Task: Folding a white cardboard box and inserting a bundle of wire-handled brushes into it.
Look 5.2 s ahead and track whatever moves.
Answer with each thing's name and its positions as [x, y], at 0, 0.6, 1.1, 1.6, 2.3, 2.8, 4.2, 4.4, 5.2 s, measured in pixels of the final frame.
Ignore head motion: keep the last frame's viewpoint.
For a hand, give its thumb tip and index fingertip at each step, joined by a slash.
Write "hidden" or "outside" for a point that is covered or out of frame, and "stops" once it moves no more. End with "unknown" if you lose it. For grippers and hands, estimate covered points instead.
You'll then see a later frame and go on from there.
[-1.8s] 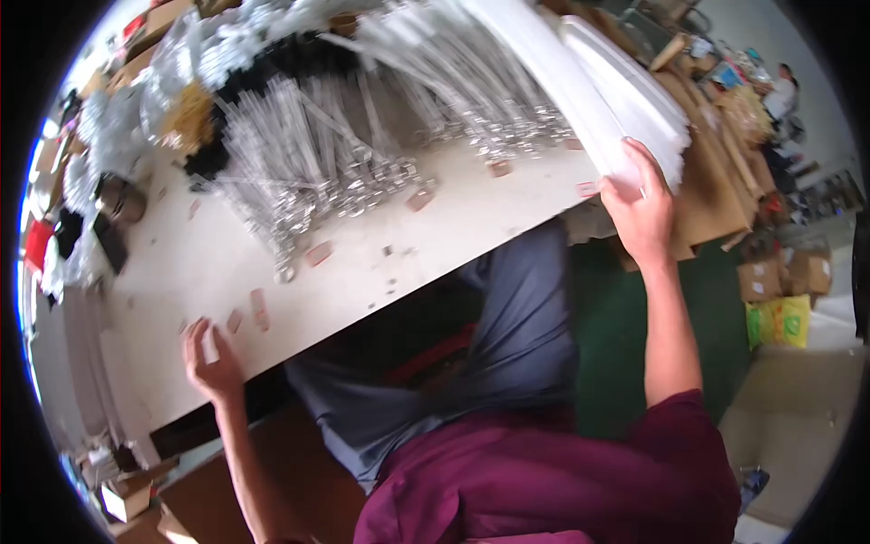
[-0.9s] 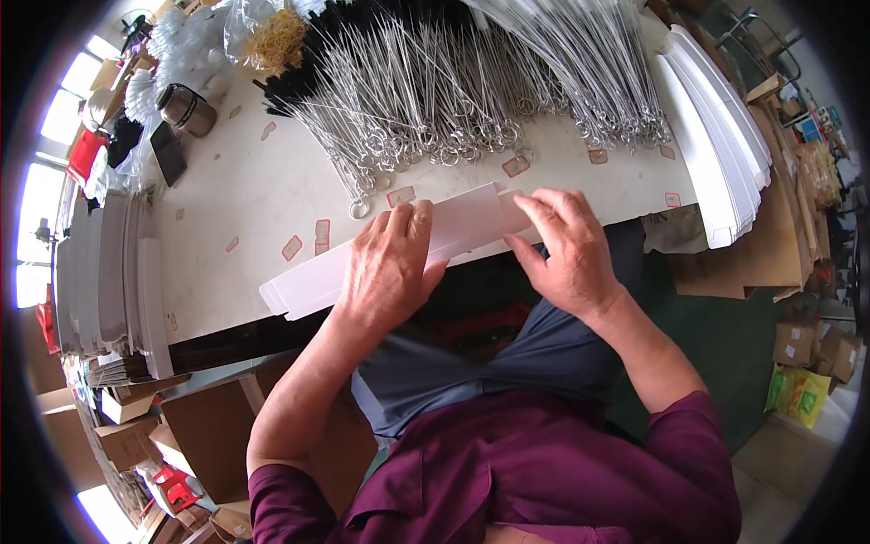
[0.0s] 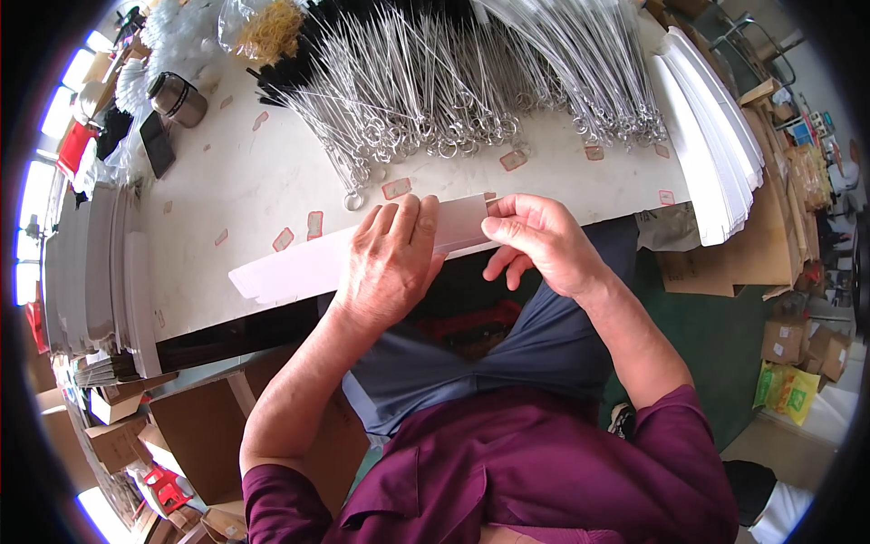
long white cardboard box: [364, 253] [380, 258] [392, 248] [394, 226] [411, 245] [413, 246] [421, 329] [420, 343] [435, 341]
left hand: [433, 254]/[433, 197] [450, 260]/[448, 208] [424, 269]/[412, 212] [391, 251]/[370, 202] [409, 277]/[383, 228] [340, 294]/[312, 246] [461, 324]/[430, 269] [465, 325]/[436, 272] [470, 332]/[446, 309]
right hand: [488, 222]/[475, 219] [471, 255]/[461, 204] [478, 247]/[467, 197] [490, 226]/[468, 184] [438, 263]/[422, 218] [504, 245]/[509, 185] [465, 295]/[467, 287] [464, 307]/[467, 307] [463, 321]/[462, 279]

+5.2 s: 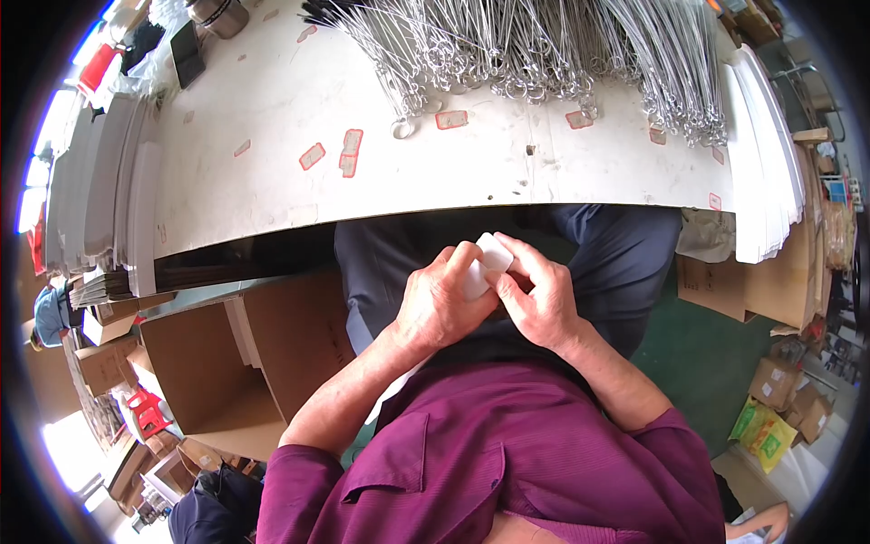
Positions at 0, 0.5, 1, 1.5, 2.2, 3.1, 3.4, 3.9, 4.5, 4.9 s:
long white cardboard box: [458, 292] [468, 293] [474, 296] [471, 285] [471, 282] [457, 284] [453, 276] [261, 248] [247, 177] [247, 177]
left hand: [496, 290]/[476, 260] [497, 294]/[470, 252] [498, 296]/[475, 255] [492, 295]/[472, 255] [487, 293]/[469, 246] [482, 289]/[460, 244] [475, 288]/[451, 242] [286, 189]/[256, 197] [404, 145]/[376, 129] [391, 132]/[376, 138]
right hand: [493, 276]/[501, 231] [493, 271]/[498, 280] [478, 273]/[493, 272] [499, 242]/[503, 252] [498, 245]/[504, 252] [472, 275]/[478, 234] [478, 260]/[478, 227] [521, 169]/[522, 158] stops

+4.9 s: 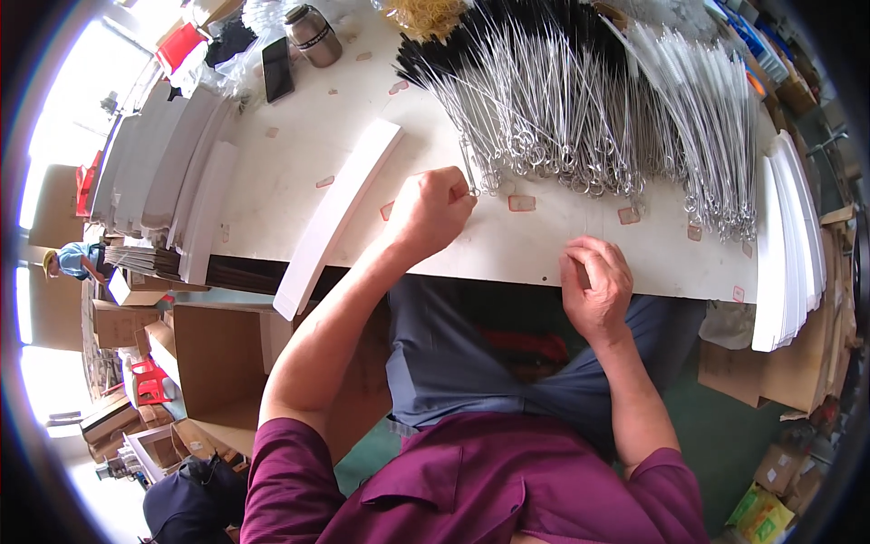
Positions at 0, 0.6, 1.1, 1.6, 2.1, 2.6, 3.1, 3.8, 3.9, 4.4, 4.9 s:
small bundle of black-bristled wire brushes: [453, 125] [442, 123] [400, 136] [339, 92] [283, 26] [429, 70] [529, 205] [650, 228] [660, 210] [731, 228] [724, 231]
large bunch of black-bristled wire brushes: [473, 117] [450, 107] [447, 115] [435, 113] [434, 117] [456, 128] stops
left hand: [464, 201]/[450, 203] [478, 211]/[467, 217] [406, 222]/[399, 230] [315, 91]/[323, 103] [175, 45]/[209, 18] [332, 119]/[347, 141] [484, 321]/[447, 326] [534, 384]/[525, 398] [547, 356]/[545, 365] [649, 250]/[639, 246] [674, 185]/[679, 177]
right hand: [571, 256]/[573, 251] [468, 165]/[464, 140] [458, 152]/[466, 147] [460, 145]/[473, 147] [464, 170]/[470, 167] [494, 211]/[469, 178] [592, 193]/[491, 215] [702, 222]/[656, 198] [706, 211]/[664, 195] [732, 233]/[709, 227] [721, 239]/[699, 240]

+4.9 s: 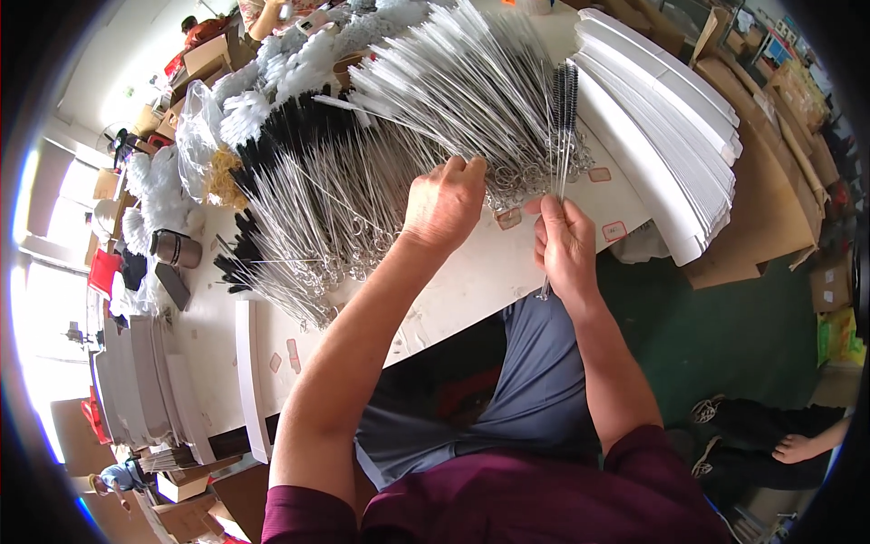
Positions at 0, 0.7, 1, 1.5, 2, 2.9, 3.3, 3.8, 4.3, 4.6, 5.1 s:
small bundle of black-bristled wire brushes: [560, 177] [540, 172] [481, 134] [475, 126] [433, 128] [417, 341] [419, 356] [413, 363] [412, 363] [401, 372] [386, 417]
few white-bristled wire brushes: [428, 143] [412, 151] [401, 147] [315, 196] [351, 311] [401, 359] [402, 362] [408, 362] [409, 364] [400, 373] [382, 418]
left hand: [474, 181]/[473, 170] [425, 190]/[423, 174] [415, 164]/[422, 163] [315, 230]/[336, 228] [312, 374]/[329, 377] [314, 345]/[327, 351] [312, 339]/[323, 341] [312, 378]/[292, 366] [257, 388]/[253, 395] [223, 386]/[251, 366] [236, 373]/[241, 351]
right hand: [548, 195]/[529, 213] [532, 188]/[514, 210] [471, 146]/[456, 166] [461, 124]/[453, 147] [415, 144]/[418, 169] [430, 363]/[443, 374] [433, 383]/[439, 384] [429, 384]/[424, 381] [427, 380]/[426, 374] [424, 392]/[413, 373] [416, 429]/[383, 405]

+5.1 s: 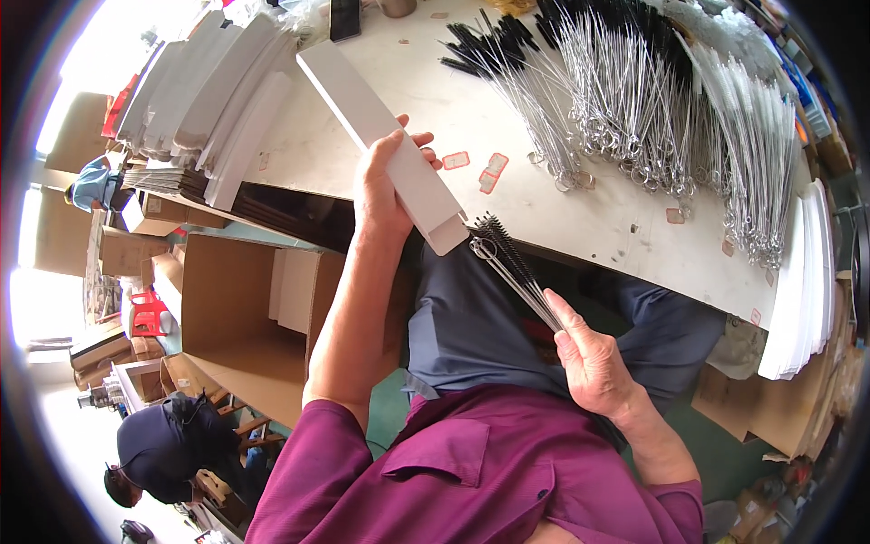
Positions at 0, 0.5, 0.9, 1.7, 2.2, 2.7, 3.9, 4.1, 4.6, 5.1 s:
long white cardboard box: [385, 143] [379, 151] [375, 162] [433, 186] [432, 207] [473, 255] [514, 294] [507, 292] [494, 296] [499, 308]
small bundle of black-bristled wire brushes: [541, 306] [532, 304] [522, 297] [542, 273] [575, 285] [606, 297] [579, 279] [595, 276] [587, 279] [580, 284]
left hand: [397, 132]/[408, 120] [395, 142]/[407, 125] [387, 153]/[402, 140] [449, 184]/[476, 181] [486, 231]/[502, 227] [492, 330]/[525, 267] [527, 309]/[526, 265] [538, 309]/[537, 263] [532, 310]/[533, 265] [537, 326]/[538, 276]
right hand: [560, 338]/[552, 293] [550, 339]/[541, 298] [546, 336]/[540, 293] [519, 287]/[535, 233] [524, 280]/[534, 242] [537, 309]/[546, 277] [586, 249]/[589, 248] [616, 269]/[606, 265] [608, 286]/[601, 273] [580, 293]/[591, 264]

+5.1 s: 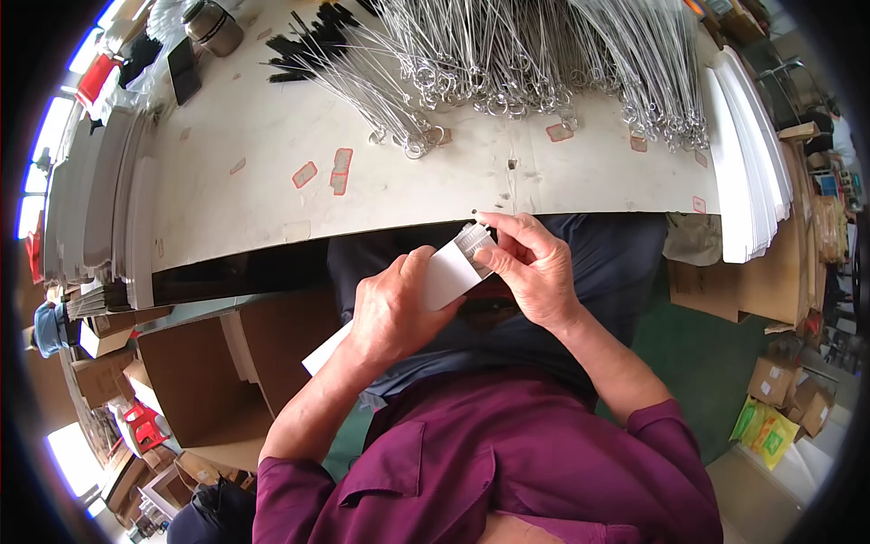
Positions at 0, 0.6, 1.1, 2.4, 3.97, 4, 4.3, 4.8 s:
long white cardboard box: [401, 302] [409, 311] [432, 308] [442, 299] [444, 296] [438, 292] [344, 284] [145, 231]
left hand: [452, 302]/[431, 253] [464, 310]/[441, 253] [470, 303]/[448, 237] [471, 300]/[435, 242] [458, 303]/[432, 270] [457, 306]/[431, 272] [330, 314]/[322, 303] [163, 231]/[159, 232]
right hand: [477, 255]/[479, 220] [488, 280]/[467, 261] [491, 268]/[481, 234] [461, 273]/[455, 268] [457, 286]/[449, 255] [463, 277]/[455, 246] [465, 216]/[456, 192] [472, 191]/[467, 183]

